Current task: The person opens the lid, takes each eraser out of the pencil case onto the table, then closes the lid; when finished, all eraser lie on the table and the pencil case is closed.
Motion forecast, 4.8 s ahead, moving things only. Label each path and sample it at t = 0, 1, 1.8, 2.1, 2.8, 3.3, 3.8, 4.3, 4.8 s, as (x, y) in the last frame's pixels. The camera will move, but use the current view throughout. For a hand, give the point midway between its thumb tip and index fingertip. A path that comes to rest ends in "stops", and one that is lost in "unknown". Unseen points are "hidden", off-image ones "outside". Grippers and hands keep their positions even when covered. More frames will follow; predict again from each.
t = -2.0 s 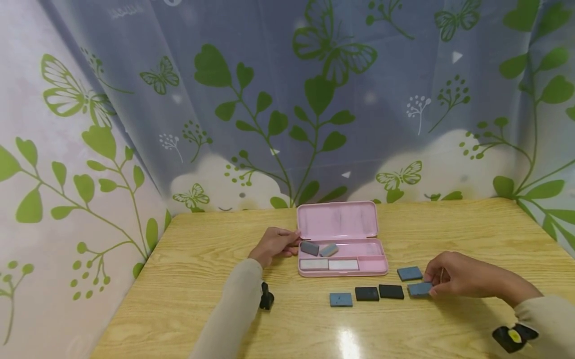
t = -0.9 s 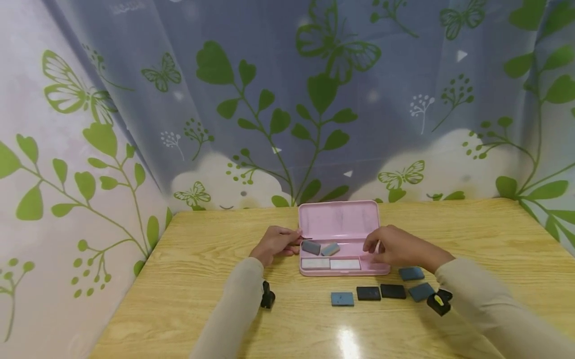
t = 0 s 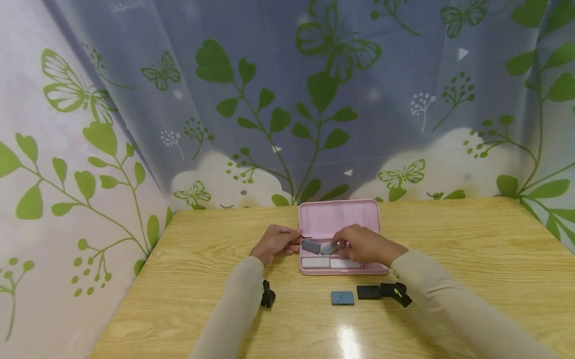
light blue-grey eraser: (331, 248) (331, 248) (352, 256) (358, 273) (361, 305) (360, 314) stops
right hand: (334, 246) (333, 243) (355, 252) (359, 268) (363, 298) (361, 306) (358, 294) (337, 261) (316, 244)

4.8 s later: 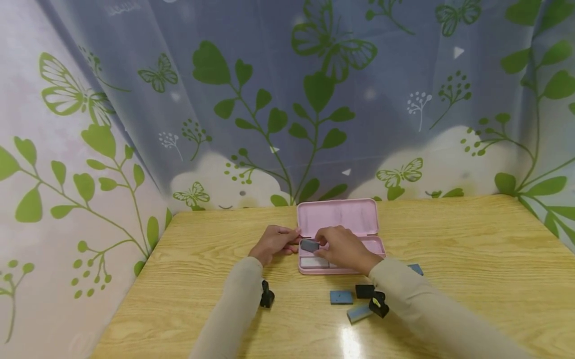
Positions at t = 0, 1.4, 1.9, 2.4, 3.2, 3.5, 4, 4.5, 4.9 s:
dark grey eraser: (310, 245) (313, 245) (330, 251) (363, 263) (384, 299) (386, 309) stops
right hand: (314, 244) (316, 241) (334, 246) (365, 256) (383, 287) (385, 294) (384, 296) (380, 264) (374, 257)

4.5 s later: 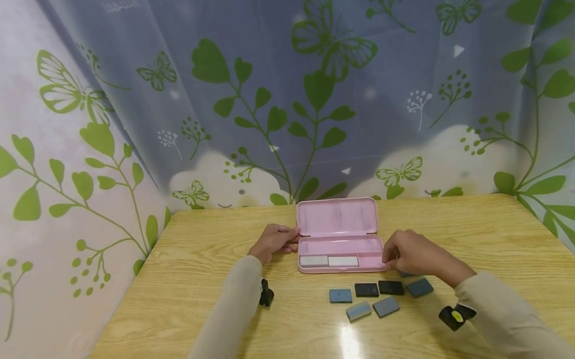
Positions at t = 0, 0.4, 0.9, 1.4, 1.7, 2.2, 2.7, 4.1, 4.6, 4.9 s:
white eraser: (343, 261) (343, 261) (343, 261) (343, 261) (342, 262) (342, 263) (342, 263) (390, 267) (415, 290) (420, 298)
right hand: (380, 263) (373, 256) (359, 254) (350, 257) (351, 257) (353, 256) (349, 257) (392, 258) (416, 276) (422, 283)

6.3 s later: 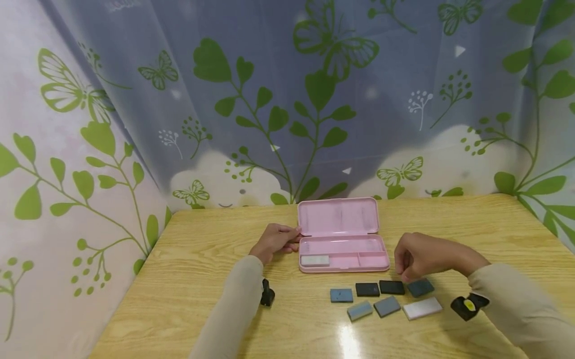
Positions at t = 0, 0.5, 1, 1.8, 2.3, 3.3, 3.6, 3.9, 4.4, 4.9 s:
off-white eraser: (314, 260) (314, 260) (314, 260) (316, 263) (316, 263) (319, 260) (329, 263) (337, 276) (351, 308) (360, 329)
right hand: (394, 274) (351, 257) (330, 257) (325, 258) (324, 258) (329, 253) (338, 256) (346, 267) (358, 295) (369, 314)

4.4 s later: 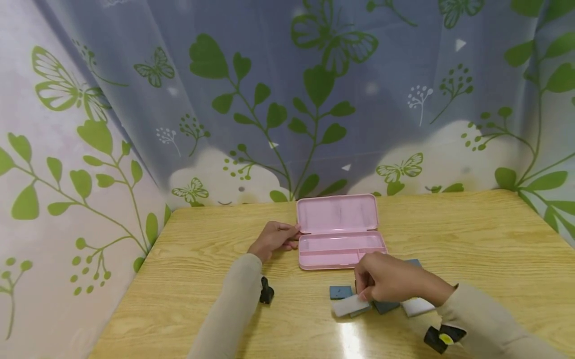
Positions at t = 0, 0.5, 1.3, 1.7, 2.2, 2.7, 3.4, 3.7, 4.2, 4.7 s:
pink pencil case: (341, 234) (341, 234) (341, 234) (341, 234) (341, 234) (340, 233) (341, 237) (342, 243) (342, 247) (342, 249)
off-white eraser: (350, 305) (359, 326) stops
left hand: (301, 228) (301, 227) (300, 227) (295, 223) (293, 209) (304, 207) (299, 206) (304, 216) (312, 237) (315, 244)
right hand: (357, 292) (368, 311) (371, 306) (367, 261) (370, 218) (367, 208) (369, 207) (368, 218) (363, 234) (360, 243)

